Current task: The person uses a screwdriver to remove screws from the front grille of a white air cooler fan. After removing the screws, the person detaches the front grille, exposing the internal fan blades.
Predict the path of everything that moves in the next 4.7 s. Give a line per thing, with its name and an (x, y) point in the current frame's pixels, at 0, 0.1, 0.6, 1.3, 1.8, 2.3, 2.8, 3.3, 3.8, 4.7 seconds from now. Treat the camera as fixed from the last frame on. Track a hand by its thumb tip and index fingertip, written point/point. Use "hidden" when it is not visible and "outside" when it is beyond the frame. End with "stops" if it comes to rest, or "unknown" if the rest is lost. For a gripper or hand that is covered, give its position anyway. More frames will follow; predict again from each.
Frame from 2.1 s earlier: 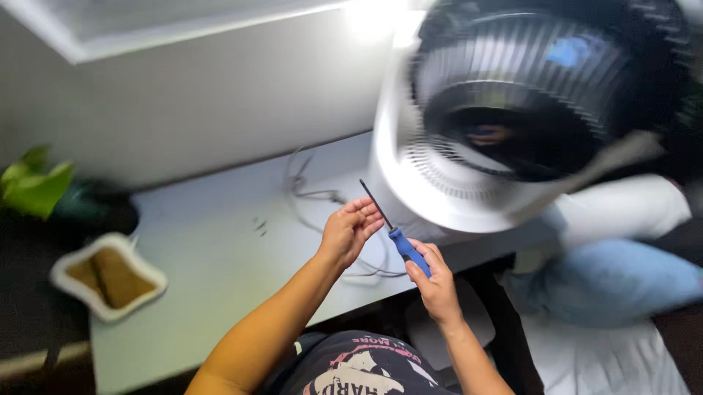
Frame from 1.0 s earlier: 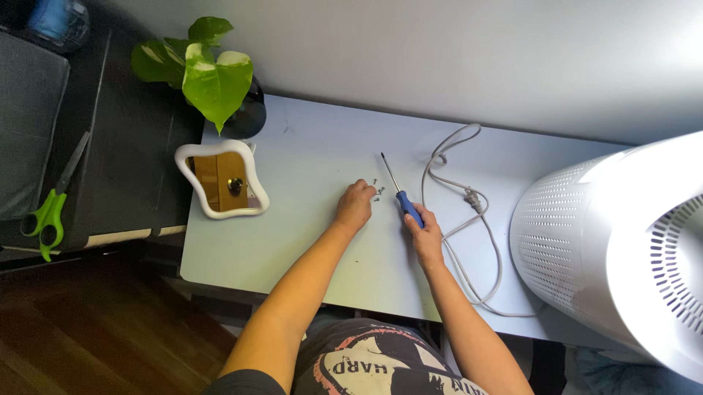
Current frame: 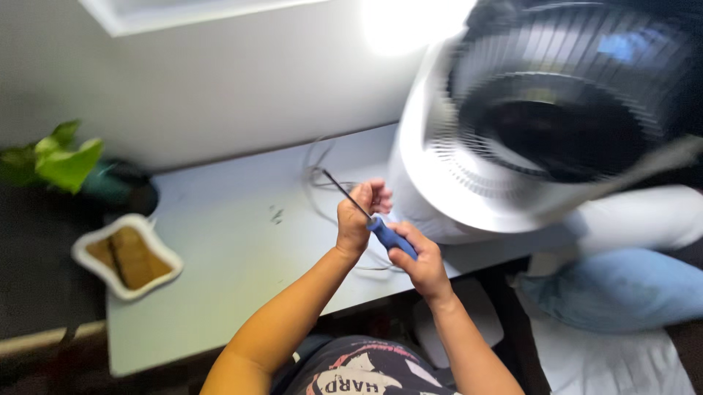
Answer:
blue-handled screwdriver: (378, 227) (418, 243) (532, 293) (644, 203) (662, 183) (579, 242) (495, 234) (506, 224) (500, 220) (509, 224)
fan head with black grille: (577, 88) (577, 88) (577, 88) (605, 90) (602, 92) (569, 105) (554, 102) stops
left hand: (365, 186)/(382, 184) (394, 175)/(405, 162) (446, 145)/(471, 148) (458, 133)/(490, 133) (463, 137)/(491, 134) (473, 145)/(475, 118) (468, 144)/(472, 119) (467, 144)/(470, 121) (466, 147)/(469, 123) (464, 154)/(469, 140)
right hand: (389, 254)/(386, 234) (426, 272)/(421, 248) (533, 318)/(525, 297) (603, 193)/(642, 196) (605, 179)/(664, 178) (548, 239)/(568, 224) (493, 259)/(489, 234) (511, 247)/(499, 225) (483, 238)/(507, 224) (485, 238)/(514, 233)

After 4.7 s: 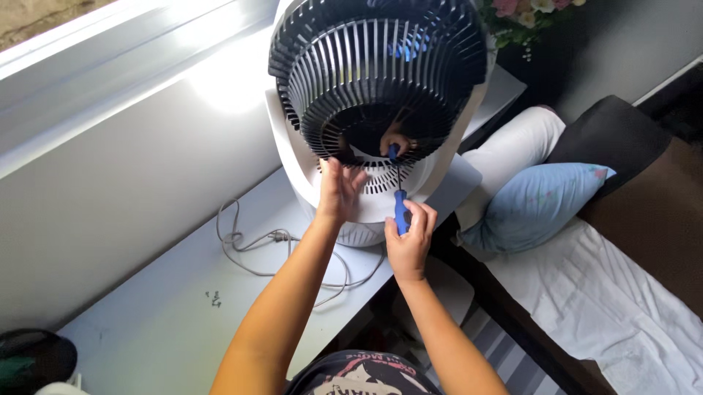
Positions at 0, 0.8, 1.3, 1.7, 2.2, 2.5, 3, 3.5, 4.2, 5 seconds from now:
blue-handled screwdriver: (400, 197) (399, 199) (403, 201) (401, 199) (401, 197) (404, 198) (402, 194) (402, 197) (401, 202) (412, 215)
fan head with black grille: (379, 71) (379, 71) (379, 71) (379, 71) (379, 71) (379, 71) (379, 71) (379, 71) (379, 71) (347, 74)
left hand: (333, 160)/(337, 144) (402, 185)/(402, 177) (408, 196)/(396, 182) (408, 203)/(396, 191) (405, 197)/(400, 186) (420, 206)/(400, 199) (414, 196)/(397, 192) (411, 193)/(399, 182) (394, 196)/(396, 178) (373, 163)/(379, 152)
right hand: (390, 220)/(407, 204) (403, 220)/(395, 226) (413, 226)/(402, 226) (397, 233)/(409, 217) (406, 224)/(412, 215) (408, 223)/(410, 216) (410, 219)/(409, 210) (412, 217)/(403, 215) (418, 218)/(405, 207) (419, 242)/(417, 224)

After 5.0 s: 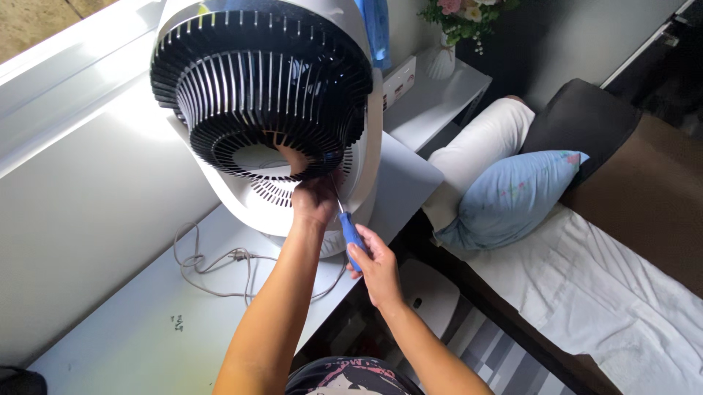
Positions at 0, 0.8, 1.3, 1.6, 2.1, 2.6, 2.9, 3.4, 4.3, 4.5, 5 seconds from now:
blue-handled screwdriver: (345, 219) (352, 230) (347, 219) (341, 221) (337, 206) (332, 206) (332, 205) (336, 203) (328, 208) (333, 203) (328, 205)
fan head with black grille: (264, 86) (261, 88) (265, 98) (285, 131) stops
left hand: (314, 169)/(320, 157) (313, 184)/(296, 167) (316, 186)/(299, 166) (316, 176)/(302, 159) (314, 175)/(292, 153) (312, 174)/(290, 154) (314, 174)/(292, 155) (313, 174)/(293, 158) (320, 177)/(298, 159) (325, 176)/(300, 156) (328, 169)/(316, 161)
right hand: (350, 246)/(353, 227) (361, 260)/(361, 238) (355, 246)/(353, 228) (351, 247)/(347, 230) (348, 231)/(343, 213) (345, 226)/(335, 221) (350, 225)/(335, 224) (354, 223)/(336, 219) (320, 233)/(330, 209) (355, 215)/(343, 215) (349, 229)/(332, 225)

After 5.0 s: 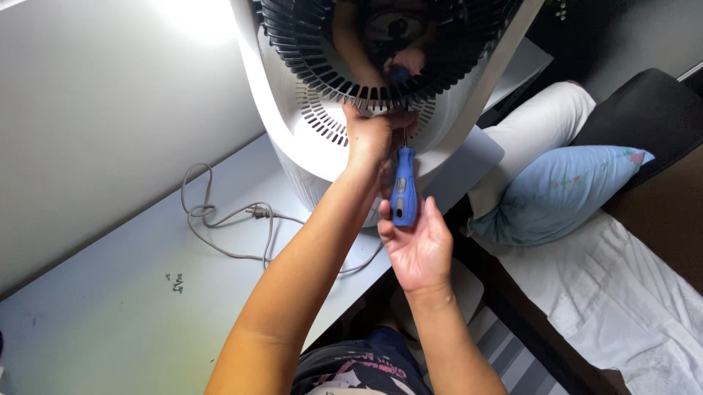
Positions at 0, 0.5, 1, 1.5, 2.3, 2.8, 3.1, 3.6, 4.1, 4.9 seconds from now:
blue-handled screwdriver: (405, 159) (417, 152) (415, 154) (416, 154) (420, 156) (420, 150) (416, 151) (415, 153) (418, 151) (412, 166)
left hand: (413, 111)/(396, 99) (406, 108)/(380, 86) (405, 115)/(372, 87) (404, 114)/(373, 86) (399, 113)/(370, 86) (402, 112)/(373, 90) (403, 107)/(370, 84) (403, 107)/(368, 83) (400, 110)/(370, 91) (405, 125)/(382, 106)
right hand: (432, 196)/(404, 188) (437, 194)/(412, 181) (435, 199)/(412, 185) (437, 200)/(413, 185) (442, 201)/(418, 187) (444, 192)/(421, 180) (435, 194)/(415, 178) (435, 197)/(417, 179) (439, 192)/(415, 181) (418, 200)/(418, 184)

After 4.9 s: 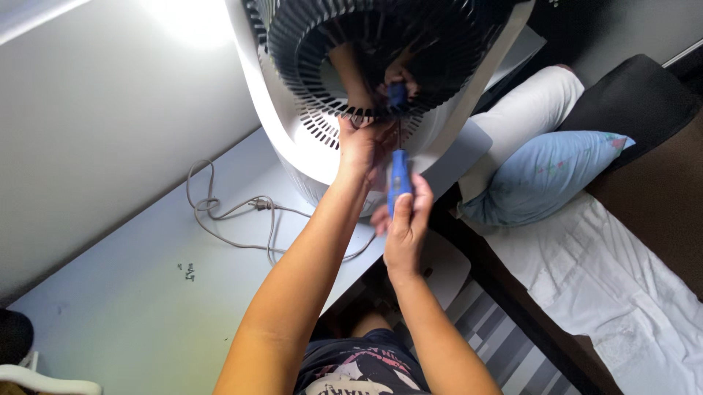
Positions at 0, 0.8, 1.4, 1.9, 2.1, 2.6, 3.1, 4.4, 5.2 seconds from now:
left hand: (393, 119)/(371, 101) (406, 135)/(402, 131) (403, 145)/(401, 135) (404, 139)/(400, 140) (402, 137)/(397, 140) (417, 161)/(395, 143) (411, 151)/(390, 132) (398, 147)/(390, 132) (370, 114)/(371, 91)
right hand: (405, 193)/(406, 176) (414, 176)/(408, 181) (380, 202)/(399, 186) (396, 206)/(405, 191) (400, 207)/(402, 193) (397, 205)/(407, 193) (406, 194)/(396, 187) (422, 185)/(404, 177) (409, 185)/(405, 168)

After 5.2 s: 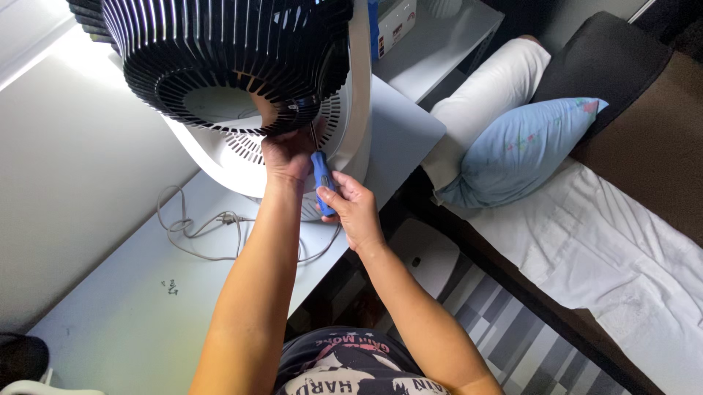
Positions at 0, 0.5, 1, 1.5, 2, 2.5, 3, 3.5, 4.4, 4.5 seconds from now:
blue-handled screwdriver: (319, 161) (323, 172) (326, 199) (272, 242) (206, 282) (229, 274) (223, 267) (253, 208) (233, 170) (231, 164)
left hand: (290, 127)/(289, 106) (288, 118)/(291, 99) (295, 134)/(306, 123) (195, 200)/(213, 195) (164, 287)/(170, 282) (194, 276)/(190, 274) (199, 275)/(194, 270) (169, 185)/(183, 169) (159, 98)/(211, 70) (157, 100)/(210, 72)
right hand: (320, 189)/(327, 172) (320, 202)/(331, 182) (329, 235)/(335, 209) (293, 270)/(290, 245) (225, 285)/(221, 270) (242, 283)/(244, 270) (235, 279)/(239, 267) (254, 244)/(262, 220) (243, 194)/(244, 173) (242, 188)/(242, 168)

